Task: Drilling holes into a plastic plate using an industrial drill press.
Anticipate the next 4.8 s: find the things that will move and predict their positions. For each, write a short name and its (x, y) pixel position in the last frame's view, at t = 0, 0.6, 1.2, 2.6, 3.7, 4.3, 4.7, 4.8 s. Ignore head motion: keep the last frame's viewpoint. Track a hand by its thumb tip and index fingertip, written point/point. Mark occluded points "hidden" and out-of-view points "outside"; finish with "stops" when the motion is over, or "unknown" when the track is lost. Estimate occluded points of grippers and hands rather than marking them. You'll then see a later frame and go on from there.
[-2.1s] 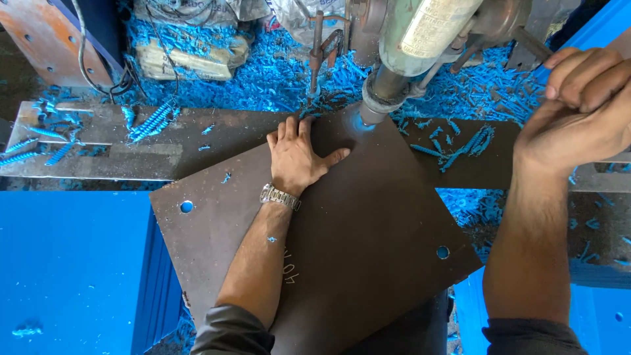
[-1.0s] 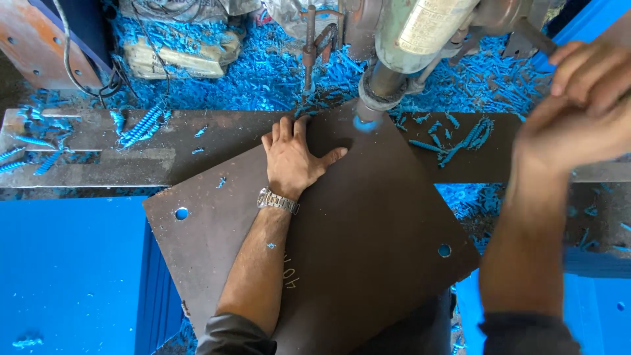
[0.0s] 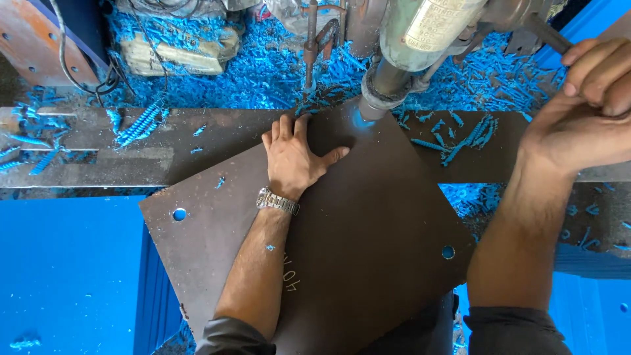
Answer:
brown 40x50 template plate with blue sheet: (315, 239) (317, 238) (317, 237) (308, 269) (354, 307) (348, 306) (334, 291) (335, 292)
drill press feed handle with black knob: (552, 37) (557, 35) (554, 34) (510, 85) stops
left hand: (344, 152)/(304, 115) (345, 153)/(304, 115) (347, 150)/(304, 113) (354, 188)/(316, 142) (420, 239)/(394, 187) stops
right hand: outside/(605, 108) outside/(599, 110) outside/(601, 107) (466, 172)/(460, 187) (444, 206)/(438, 198) (465, 201)/(459, 200) (459, 201)/(444, 202) (465, 196)/(443, 192)

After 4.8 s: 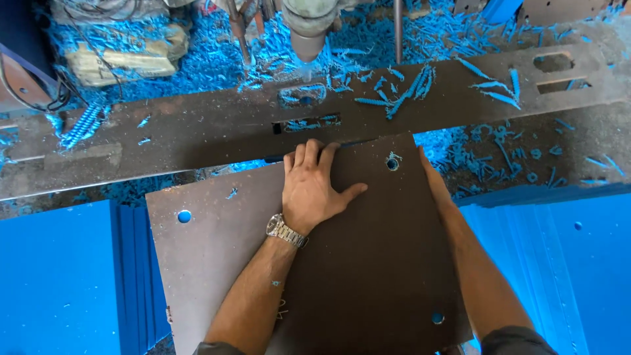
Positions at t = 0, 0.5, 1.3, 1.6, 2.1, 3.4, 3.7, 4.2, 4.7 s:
brown 40x50 template plate with blue sheet: (307, 260) (309, 263) (311, 260) (311, 263) (283, 243) (255, 245) (270, 230) (279, 219) (284, 211)
left hand: (363, 190)/(335, 145) (363, 191)/(335, 145) (341, 268)/(334, 227) outside outside/(158, 342) (136, 238)/(103, 214) (152, 219)/(120, 196) (167, 197)/(137, 177) (172, 186)/(126, 170)
right hand: (422, 155)/(404, 157) (422, 154)/(422, 147) (421, 181)/(416, 178) (421, 180)/(413, 177) (414, 186)/(404, 182) (410, 287)/(406, 282) (417, 281)/(412, 282) (421, 285)/(417, 278) (423, 275)/(420, 286)

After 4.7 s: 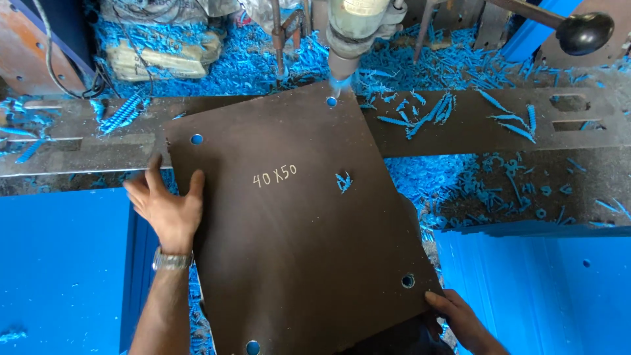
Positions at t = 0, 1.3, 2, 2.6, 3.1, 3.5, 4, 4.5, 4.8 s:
drill press feed handle with black knob: (532, 14) (487, 59) (464, 67) (440, 64) (435, 62) (439, 57) (435, 56) stops
left hand: (205, 174)/(166, 155) (298, 122)/(261, 90) stops
right hand: (430, 291)/(426, 302) (485, 98)/(500, 76) (455, 124)/(463, 104) (420, 115)/(419, 112) (407, 106)/(413, 103) (405, 102)/(417, 99) (402, 99)/(419, 96) (400, 93)/(419, 91) (399, 89)/(421, 83)

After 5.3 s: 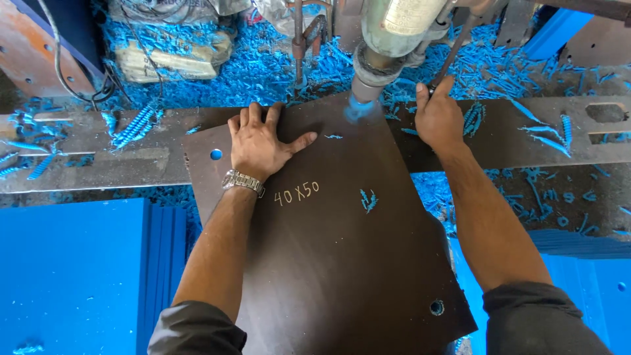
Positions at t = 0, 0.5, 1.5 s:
right hand: (420, 89)/(453, 78) (420, 79)/(452, 70) (422, 66)/(455, 44)

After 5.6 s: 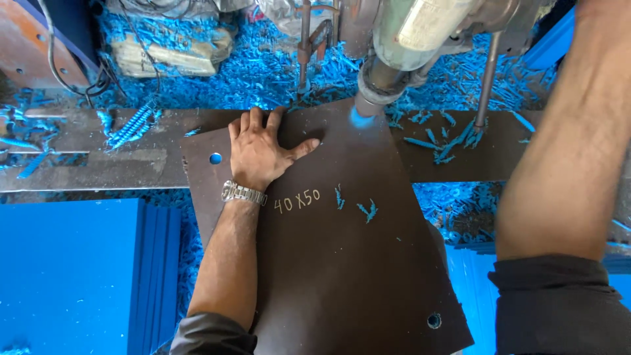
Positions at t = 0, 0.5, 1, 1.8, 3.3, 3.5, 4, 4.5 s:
brown 40x50 template plate with blue sheet: (321, 240) (321, 239) (319, 237) (321, 246) (316, 234) (307, 246) (239, 273) (223, 282)
drill press feed handle with black knob: hidden hidden hidden (536, 36) (513, 86) stops
left hand: (316, 144)/(279, 105) (316, 142)/(279, 105) (314, 142)/(280, 103) (314, 144)/(276, 101) (302, 234)/(276, 189) outside/(316, 346) outside outside

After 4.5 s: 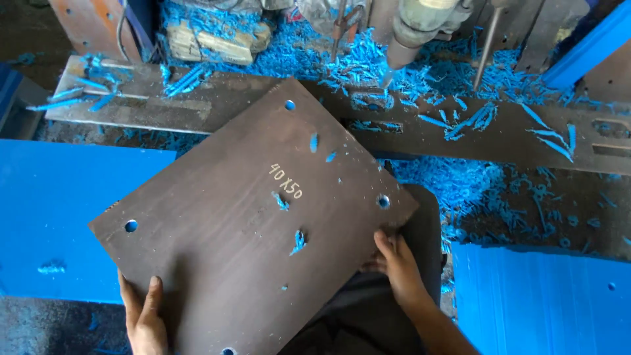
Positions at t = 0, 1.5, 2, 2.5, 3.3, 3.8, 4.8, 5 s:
brown 40x50 template plate with blue sheet: (251, 219) (319, 186) (316, 185) (316, 188) (316, 188) (342, 195) (315, 190) (316, 190)
drill press feed handle with black knob: (487, 47) (487, 47) (487, 47) (557, 48) (518, 70) (505, 133) (506, 76) (501, 77)
left hand: (158, 279)/(125, 260) (238, 160)/(213, 133) (352, 118)/(321, 82) (348, 121)/(318, 86) (349, 121)/(318, 87) (357, 126)/(325, 91) (346, 123)/(315, 88) (347, 123)/(316, 88)
right hand: (380, 237)/(377, 228) (412, 274)/(407, 277) outside (597, 94)/(585, 105) (501, 135)/(505, 131) (504, 150)/(499, 150) (485, 139)/(485, 136) (476, 137)/(478, 133)

